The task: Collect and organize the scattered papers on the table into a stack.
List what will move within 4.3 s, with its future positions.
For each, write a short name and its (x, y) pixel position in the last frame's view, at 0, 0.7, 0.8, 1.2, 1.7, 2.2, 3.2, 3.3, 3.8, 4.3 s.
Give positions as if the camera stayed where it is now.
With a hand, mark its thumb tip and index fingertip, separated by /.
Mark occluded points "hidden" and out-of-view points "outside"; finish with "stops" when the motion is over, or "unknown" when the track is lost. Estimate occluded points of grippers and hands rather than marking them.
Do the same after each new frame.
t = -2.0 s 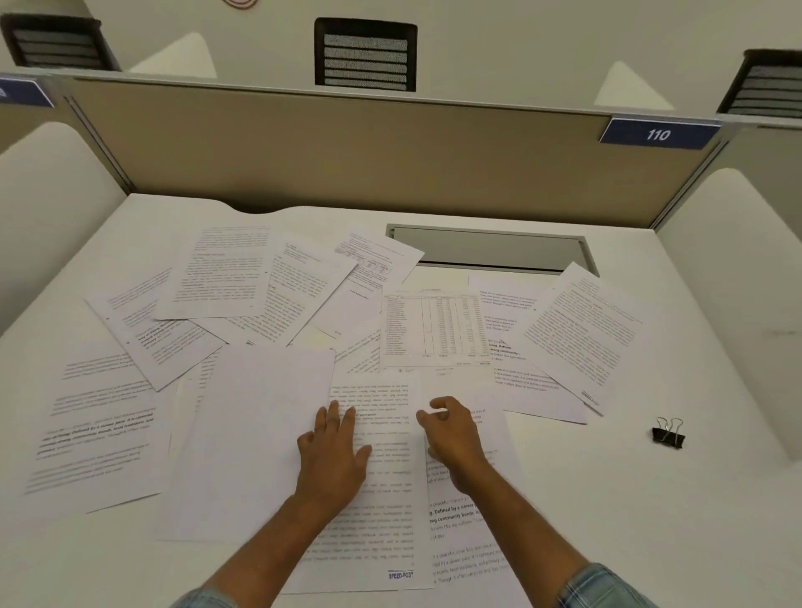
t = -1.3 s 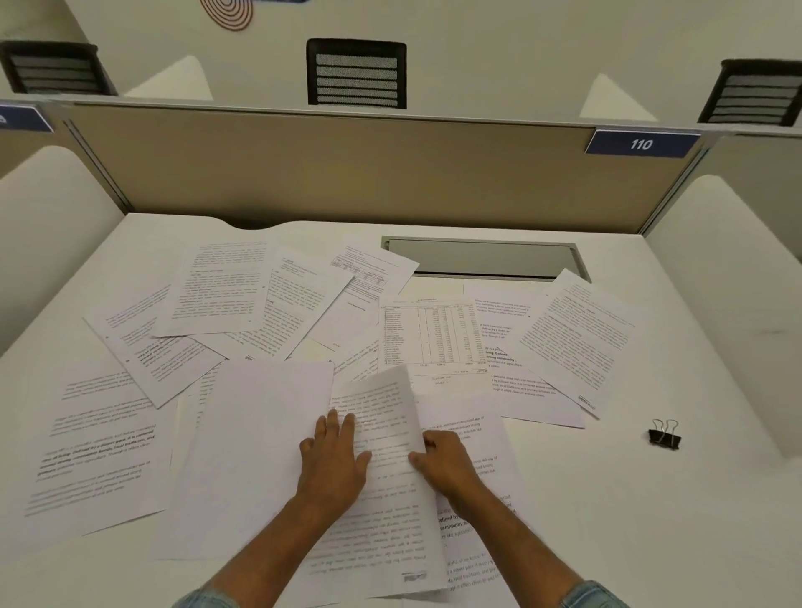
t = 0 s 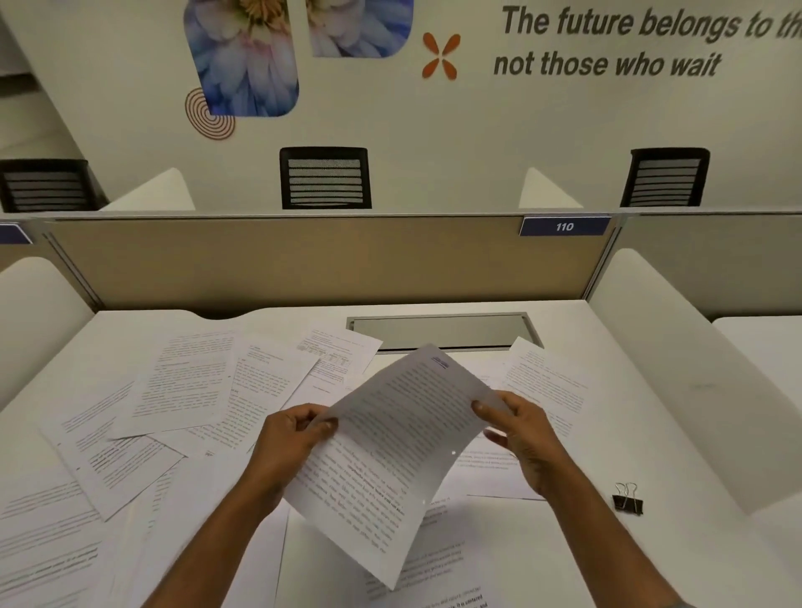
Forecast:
printed sheet with blue logo: (395, 458) (402, 446) (409, 445) (436, 438) (446, 413) (444, 398) (400, 418) (399, 417) (393, 435) (362, 467)
printed sheet with headings and logo: (549, 389) (549, 389) (549, 389) (549, 389) (549, 389) (549, 389) (531, 401) (528, 402) (530, 399) (429, 422)
left hand: (334, 418)/(341, 419) (350, 420)/(352, 419) (358, 421)/(358, 421) (383, 425)/(383, 424) (394, 420)/(395, 416) (401, 393)/(401, 385) (364, 409)/(364, 402) (365, 408)/(364, 403) (359, 421)/(358, 416) (358, 439)/(361, 437)
right hand: (474, 405)/(475, 398) (497, 390)/(497, 384) (502, 386)/(499, 379) (504, 392)/(508, 377) (480, 403)/(479, 392) (478, 392)/(473, 384) (527, 447)/(577, 435) (527, 447)/(574, 436) (561, 441)/(577, 440) (485, 460)/(483, 445)

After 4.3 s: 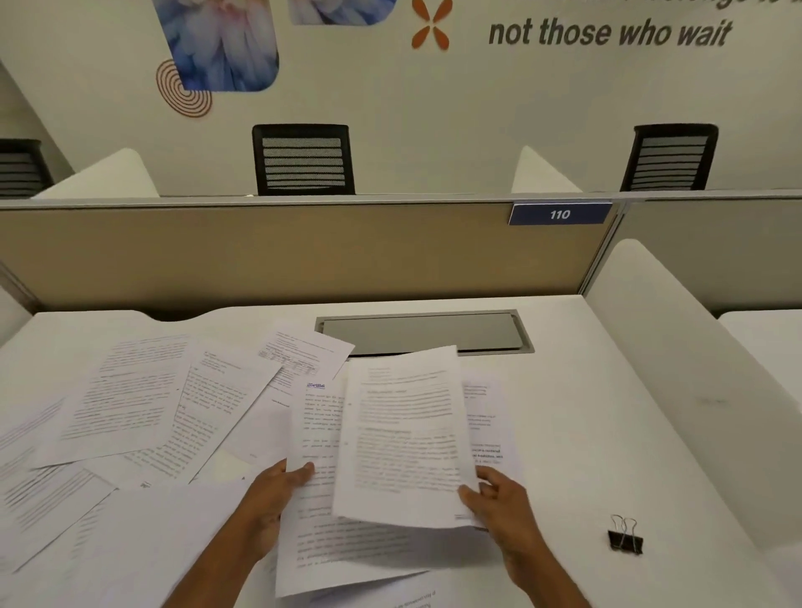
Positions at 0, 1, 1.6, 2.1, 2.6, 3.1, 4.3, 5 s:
printed sheet with headings and logo: (403, 439) (343, 469) (335, 476) (325, 470) (343, 478) (220, 523) (177, 588) (152, 592)
sheet with bold paragraph: (491, 432) (463, 445) (460, 448) (462, 450) (462, 437) (257, 593) hidden hidden
sheet with large table: hidden (402, 430) (402, 430) (402, 430) (402, 430) (402, 430) (369, 443) (370, 443)
left hand: (315, 469)/(321, 464) (299, 463)/(301, 452) (288, 470)/(291, 458) (275, 470)/(282, 458) (297, 474)/(306, 459) (223, 513)/(233, 503) (163, 593)/(166, 560) (138, 594)/(145, 557)
right hand: (462, 494)/(460, 475) (471, 488)/(520, 457) (475, 491)/(518, 464) (513, 480)/(521, 468) (509, 473)/(510, 459) (392, 528)/(379, 514) (387, 484)/(436, 469) (380, 492)/(422, 467)

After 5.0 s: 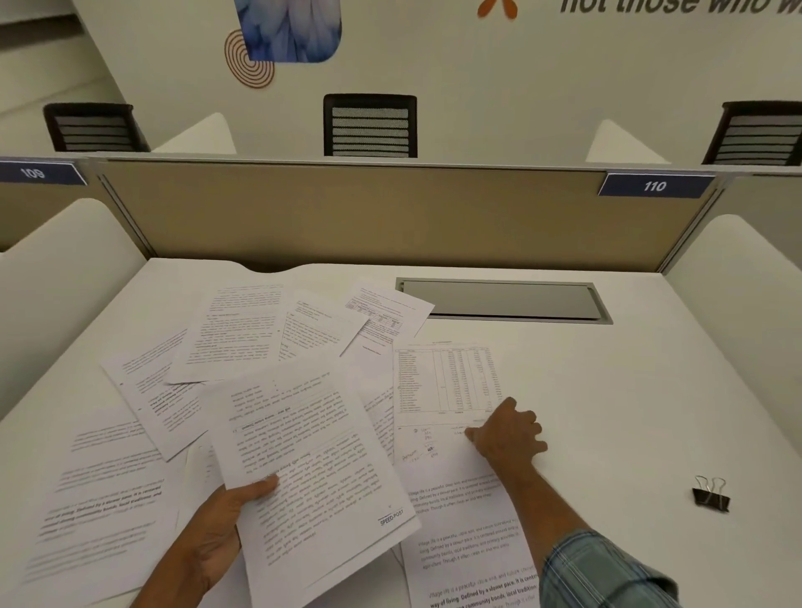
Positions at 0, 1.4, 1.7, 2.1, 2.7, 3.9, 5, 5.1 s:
printed sheet with headings and logo: (311, 474) (377, 403) (402, 416) (421, 433) (397, 508) (360, 523) (286, 461) (285, 444)
sheet with large table: (447, 395) (446, 339) (453, 354) (472, 375) (432, 452) (446, 445) hidden hidden
sheet with bold paragraph: (466, 533) (466, 533) (466, 533) (466, 533) (477, 586) (480, 501) hidden hidden
sheet with dense text: (380, 414) hidden hidden hidden hidden hidden (420, 470) (419, 464)
left hand: (278, 484)/(276, 459) (347, 403)/(348, 393) (367, 407)/(366, 388) (383, 425)/(389, 409) (363, 496)/(359, 478) (316, 510)/(328, 487) (247, 454)/(257, 433) (249, 449)/(262, 428)
right hand: (468, 433)/(507, 416) (473, 356)/(476, 364) (464, 380)/(473, 387) (490, 416)/(495, 411) (524, 550)/(552, 495) (460, 511)/(463, 486) (444, 455)/(450, 456) (447, 451)/(448, 449)

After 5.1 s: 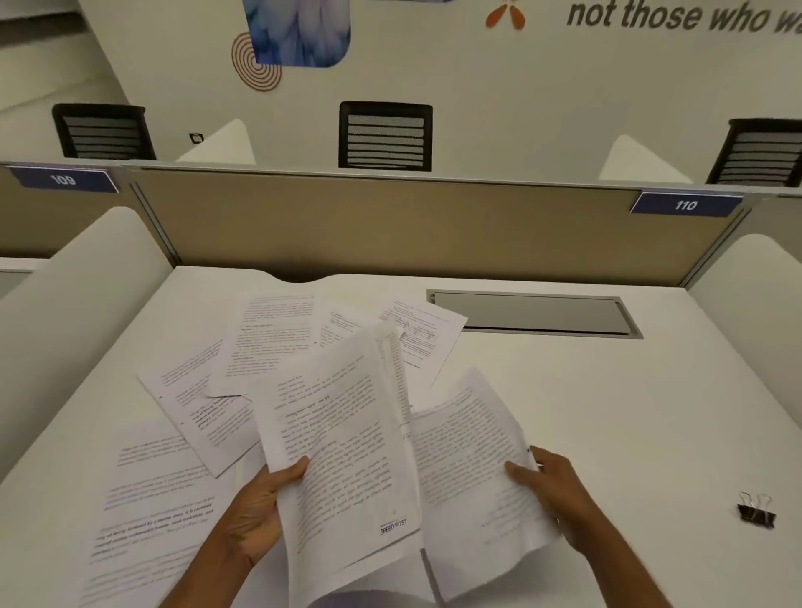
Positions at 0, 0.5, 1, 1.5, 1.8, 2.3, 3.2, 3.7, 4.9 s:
printed sheet with headings and logo: (341, 461) (326, 444) (315, 428) (365, 486) (360, 487) (338, 474) (198, 391) (179, 384) (247, 399)
sheet with dense text: (476, 483) (462, 435) (454, 432) hidden hidden hidden hidden hidden hidden
sheet with text paragraphs: (267, 341) (267, 341) (267, 341) (267, 341) (267, 341) (267, 341) (267, 341) (272, 329) (299, 361)
sheet with letter text: (341, 328) (341, 328) (341, 328) (341, 328) (341, 328) (341, 328) (341, 328) (341, 328) (345, 356)
left hand: (308, 468)/(315, 445) (309, 446)/(312, 423) (310, 440)/(319, 412) (326, 491)/(327, 472) (324, 508)/(328, 481) (306, 484)/(312, 463) (174, 410)/(177, 389) (164, 405)/(165, 386) (219, 399)/(219, 382)
right hand: (505, 469)/(503, 467) (501, 450)/(499, 440) (460, 455)/(455, 445) (423, 476)/(415, 469) (435, 452)/(411, 480) (369, 481)/(363, 465) (300, 365)/(328, 353) (288, 374)/(315, 358) (340, 374)/(377, 374)

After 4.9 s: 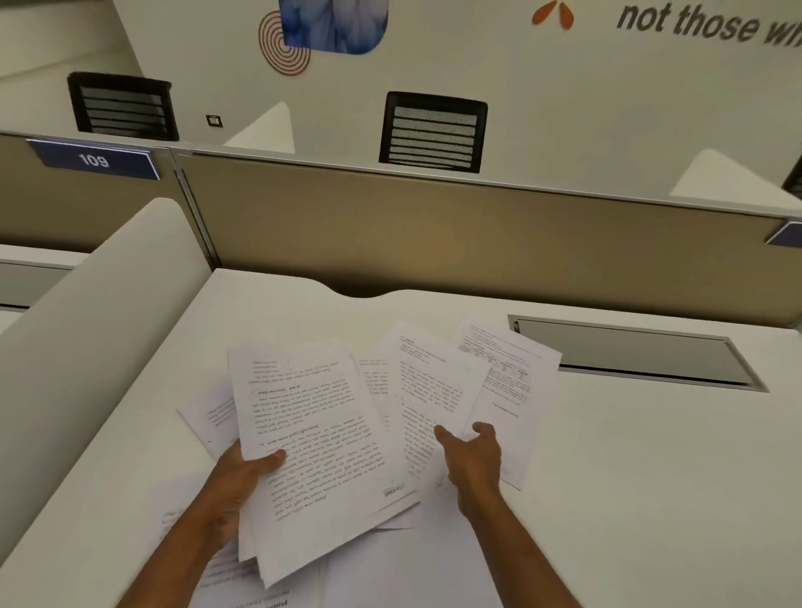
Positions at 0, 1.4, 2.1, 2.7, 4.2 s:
printed sheet with headings and logo: (320, 451) (380, 443) (388, 458) (381, 457) (242, 485)
sheet with letter text: (432, 399) (467, 424) hidden hidden hidden
left hand: (288, 452)/(284, 426) (341, 450)/(342, 421) (361, 476)/(352, 450) (356, 476)/(354, 450) (228, 536)/(232, 500)
right hand: (434, 426)/(472, 423) (485, 436)/(473, 433) (480, 436)/(536, 404) (522, 430)/(533, 419) (462, 517)/(476, 484)

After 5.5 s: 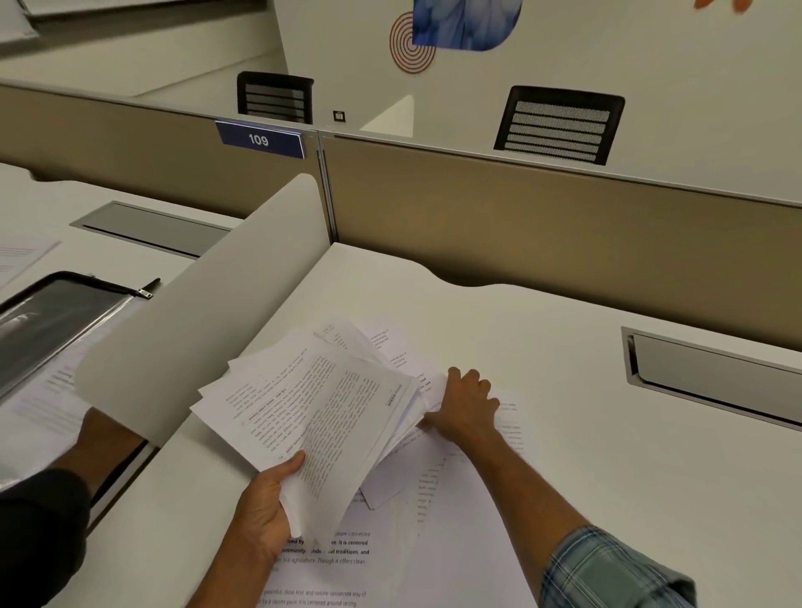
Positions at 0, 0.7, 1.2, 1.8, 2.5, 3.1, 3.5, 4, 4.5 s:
printed sheet with headings and logo: (311, 420) (318, 420) (399, 462) (458, 507) (458, 498) (378, 463) (389, 504) outside (505, 604)
blank white sheet: (470, 545) (470, 545) (470, 545) (470, 545) (470, 545) (446, 607) (467, 607) (590, 605) (570, 582)
left hand: (309, 459)/(313, 440) (310, 458)/(313, 441) (371, 482)/(373, 453) (427, 515)/(406, 471) (425, 523)/(429, 485) (364, 499)/(365, 472) (359, 543)/(367, 503) (442, 603)/(453, 564) outside/(453, 550)
right hand: (415, 419)/(451, 377) (434, 392)/(445, 392) (492, 448)/(477, 434) (542, 511)/(527, 497) (550, 524)/(535, 514) outside/(582, 557) outside/(600, 589) outside/(629, 595) (613, 551)/(573, 559)

